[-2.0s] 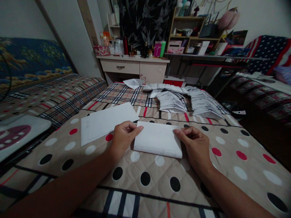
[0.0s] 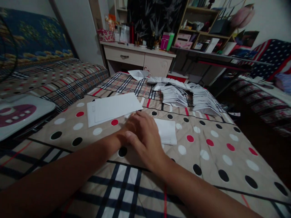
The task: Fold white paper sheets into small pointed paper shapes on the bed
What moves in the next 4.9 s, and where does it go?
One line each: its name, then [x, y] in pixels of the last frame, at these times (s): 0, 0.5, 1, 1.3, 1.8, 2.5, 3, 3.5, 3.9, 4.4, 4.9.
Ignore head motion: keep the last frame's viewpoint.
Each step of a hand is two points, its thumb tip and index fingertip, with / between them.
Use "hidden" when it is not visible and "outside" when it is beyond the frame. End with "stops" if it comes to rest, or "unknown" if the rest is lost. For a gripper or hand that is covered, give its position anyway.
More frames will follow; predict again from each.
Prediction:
white folded paper sheet: [162, 131] [154, 131] [153, 126] [156, 132] [154, 131] [153, 131] [151, 156] [156, 132] [155, 131] [155, 123] [154, 123]
left hand: [155, 128]/[154, 116] [149, 135]/[150, 122] [184, 145]/[182, 127] [173, 146]/[171, 124] [135, 128]/[144, 121] [139, 127]/[144, 122] [141, 136]/[145, 138] [137, 127]/[146, 116] [140, 131]/[151, 133] [148, 128]/[150, 128] [147, 123]/[144, 121]
right hand: [129, 131]/[133, 117] [146, 140]/[155, 123] [165, 143]/[164, 127] [165, 140]/[166, 126] [163, 145]/[165, 127] [171, 133]/[164, 133] [164, 145]/[154, 143] [163, 132]/[159, 123] [165, 144]/[156, 130] [164, 127]/[164, 131] [164, 124]/[165, 127]

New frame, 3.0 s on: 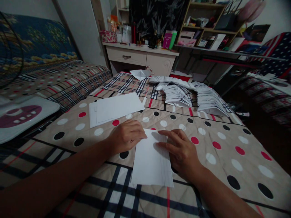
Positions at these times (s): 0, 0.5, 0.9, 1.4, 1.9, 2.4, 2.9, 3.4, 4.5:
white folded paper sheet: [152, 159] [158, 133] [157, 132] [157, 124] [156, 123] [157, 121] [159, 123] stops
left hand: [142, 137]/[147, 139] [138, 128]/[148, 116] [142, 132]/[153, 134] [150, 128]/[152, 129] [149, 124]/[146, 122] [150, 123]/[147, 121] [151, 121]/[146, 125] [149, 119]/[147, 121] [150, 120]/[146, 122]
right hand: [167, 146]/[156, 145] [165, 133]/[161, 124] [168, 146]/[158, 131] [167, 128]/[166, 132] [166, 125]/[168, 128] [167, 122]/[169, 125] [171, 121]/[172, 122] [172, 121]/[173, 124] [173, 121]/[174, 126]

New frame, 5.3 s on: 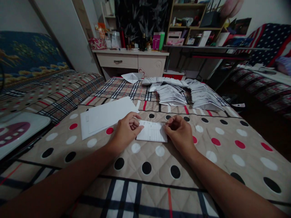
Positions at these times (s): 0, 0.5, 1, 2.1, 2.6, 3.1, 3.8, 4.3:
white folded paper sheet: [152, 131] [154, 133] [154, 131] [148, 135] [151, 133] [151, 141] [152, 138] [155, 131]
left hand: [143, 126]/[141, 120] [146, 130]/[151, 130] [152, 137]/[150, 127] [142, 143]/[151, 128] [151, 136]/[148, 138] [148, 127]/[142, 135] [145, 122]/[134, 134] [151, 133]/[149, 132]
right hand: [165, 126]/[169, 125] [165, 130]/[163, 128] [152, 135]/[151, 122] [159, 143]/[146, 130] [156, 137]/[153, 140] [158, 130]/[159, 137] [159, 127]/[160, 135] [164, 123]/[165, 130]

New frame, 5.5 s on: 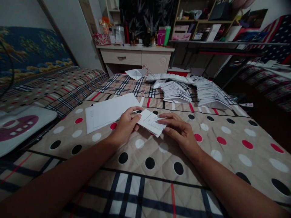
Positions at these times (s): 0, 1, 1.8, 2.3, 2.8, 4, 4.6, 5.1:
white folded paper sheet: [151, 123] [151, 123] [151, 122] [157, 118] [155, 123] [156, 120] stops
left hand: [143, 114]/[142, 109] [144, 115]/[143, 110] [144, 114]/[144, 109] [145, 128]/[156, 124] [153, 135]/[153, 137] [151, 128]/[145, 132] [150, 129]/[147, 130] [149, 127]/[145, 129]
right hand: [164, 128]/[158, 122] [163, 133]/[155, 126] [163, 125]/[160, 127] [167, 120]/[166, 124] [166, 123]/[174, 112] [164, 129]/[164, 129] [164, 128]/[164, 129] [162, 131]/[164, 130]

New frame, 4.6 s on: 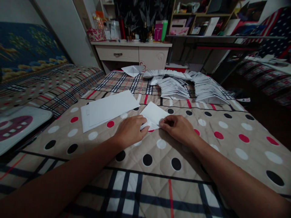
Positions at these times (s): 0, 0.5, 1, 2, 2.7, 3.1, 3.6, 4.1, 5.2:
white folded paper sheet: [153, 117] [153, 117] [153, 117] [153, 115] [150, 119] [150, 119] [149, 120] stops
left hand: [147, 126]/[144, 127] [147, 124]/[143, 126] [146, 125]/[140, 126] [149, 129]/[152, 129] [135, 120]/[142, 124] [135, 121]/[141, 124] [143, 128]/[146, 129] [144, 130]/[148, 129] [144, 129]/[148, 112]
right hand: [162, 124]/[162, 126] [159, 127]/[161, 127] [159, 127]/[161, 127] [167, 127]/[162, 126] [169, 136]/[152, 125] [163, 129]/[152, 126] [161, 132]/[151, 133] [154, 127]/[155, 125] [154, 129]/[153, 131]

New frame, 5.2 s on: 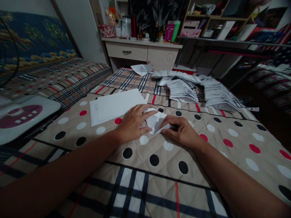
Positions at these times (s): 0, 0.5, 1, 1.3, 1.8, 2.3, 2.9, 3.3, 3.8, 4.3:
left hand: [151, 129]/[157, 113] [150, 129]/[149, 131] [149, 131]/[151, 137] [152, 131]/[153, 134] [153, 129]/[152, 128] [152, 123]/[153, 117] [153, 127]/[152, 123] [152, 128]/[151, 126] [153, 127]/[152, 122] [153, 127]/[152, 121]
right hand: [162, 130]/[162, 132] [169, 134]/[165, 135] [159, 135]/[162, 133] [160, 135]/[162, 133] [160, 135]/[161, 133] [160, 135]/[155, 133] [160, 135]/[158, 133] [158, 134]/[159, 132] [158, 135]/[157, 131] [157, 135]/[153, 133]

